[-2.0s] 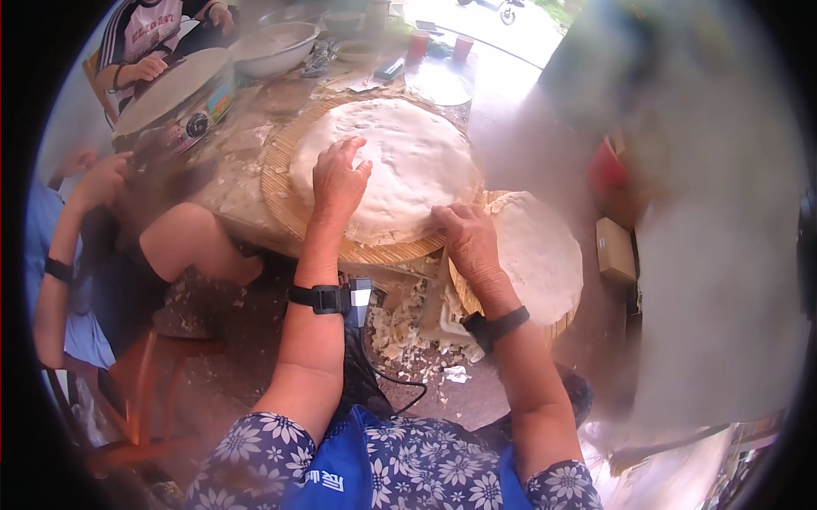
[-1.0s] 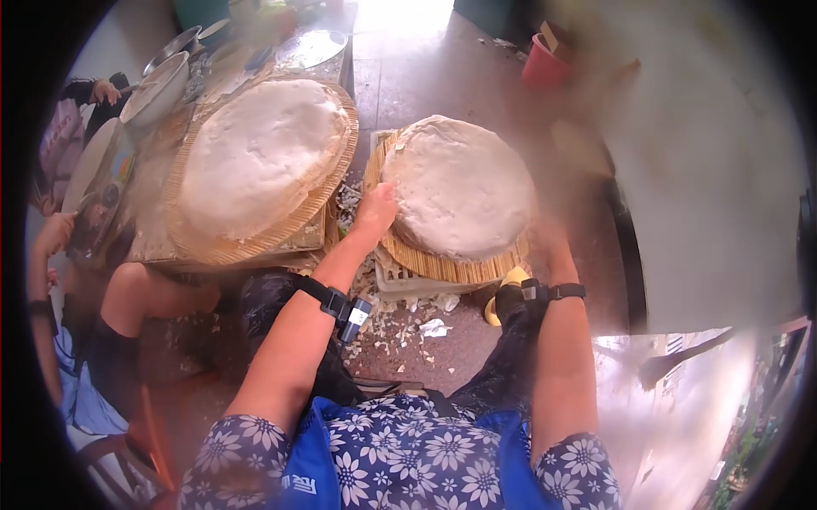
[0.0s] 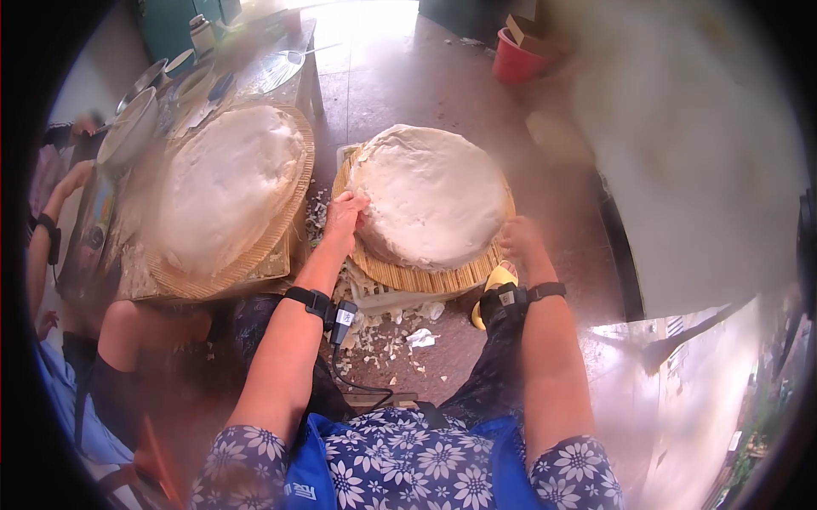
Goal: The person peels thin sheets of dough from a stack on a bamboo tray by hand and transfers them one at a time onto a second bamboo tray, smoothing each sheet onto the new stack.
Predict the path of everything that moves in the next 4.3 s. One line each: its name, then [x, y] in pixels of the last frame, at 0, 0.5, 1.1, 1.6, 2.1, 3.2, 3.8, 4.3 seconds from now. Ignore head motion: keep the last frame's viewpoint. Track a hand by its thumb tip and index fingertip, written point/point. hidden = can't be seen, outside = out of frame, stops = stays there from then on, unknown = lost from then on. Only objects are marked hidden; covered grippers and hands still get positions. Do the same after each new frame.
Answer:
thin round cream dough sheet: [429, 194] [427, 186] [435, 188] [418, 162] [225, 138] [200, 194] [194, 196] [245, 141]
left hand: [367, 199]/[367, 196] [365, 196]/[370, 192] [379, 211]/[372, 194] [354, 187]/[350, 168] [166, 194]/[160, 170] [148, 232]/[140, 224] [149, 227]/[145, 219] [182, 188]/[177, 167]
right hand: [507, 229]/[503, 226] [507, 210]/[501, 214] [511, 203]/[510, 199] [506, 190]/[510, 181] [345, 117]/[344, 105] [283, 161]/[298, 143] [258, 147]/[263, 144] [359, 108]/[361, 100]

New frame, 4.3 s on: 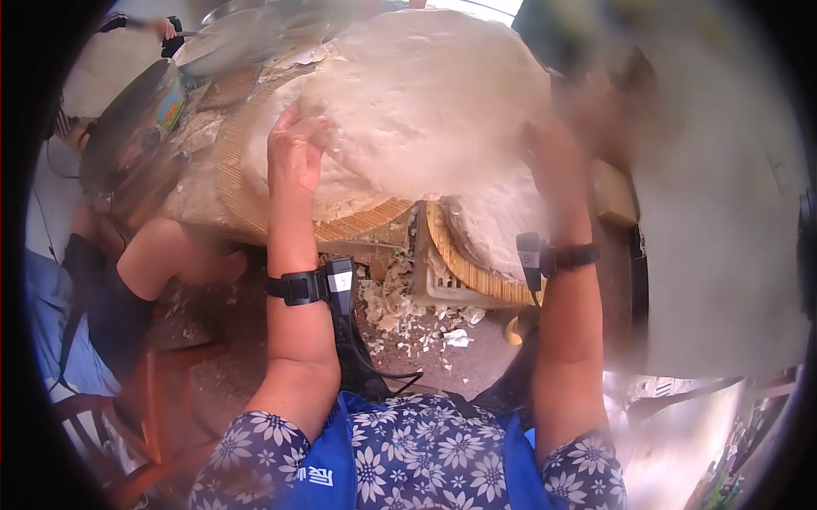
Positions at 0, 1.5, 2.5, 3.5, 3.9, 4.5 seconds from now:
thin round cream dough sheet: [424, 105] [517, 209] stops
thin round white dough sheet: hidden [328, 135] [328, 135] [333, 134] [341, 140] [343, 144]
left hand: [323, 119]/[319, 95] [457, 214]/[446, 190] [450, 178]/[442, 149] [249, 181]/[250, 181] [307, 216]/[307, 213] [324, 230]/[328, 226]
right hand: [534, 126]/[534, 119] [565, 248]/[566, 242] [531, 223]/[530, 216] [412, 191]/[406, 190] [448, 173]/[437, 179] [421, 176]/[422, 178]

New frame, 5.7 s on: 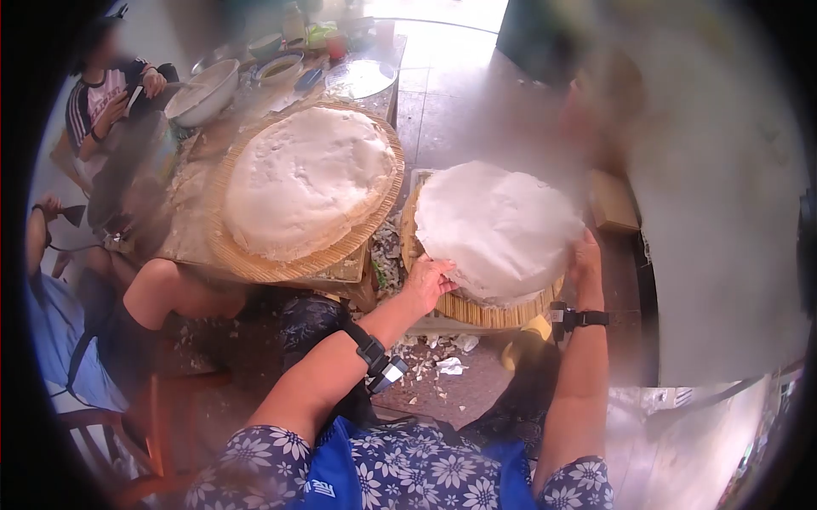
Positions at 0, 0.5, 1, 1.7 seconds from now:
right hand: [567, 235]/[568, 221] [561, 248]/[562, 239] [562, 262]/[568, 248] [556, 260]/[561, 248]

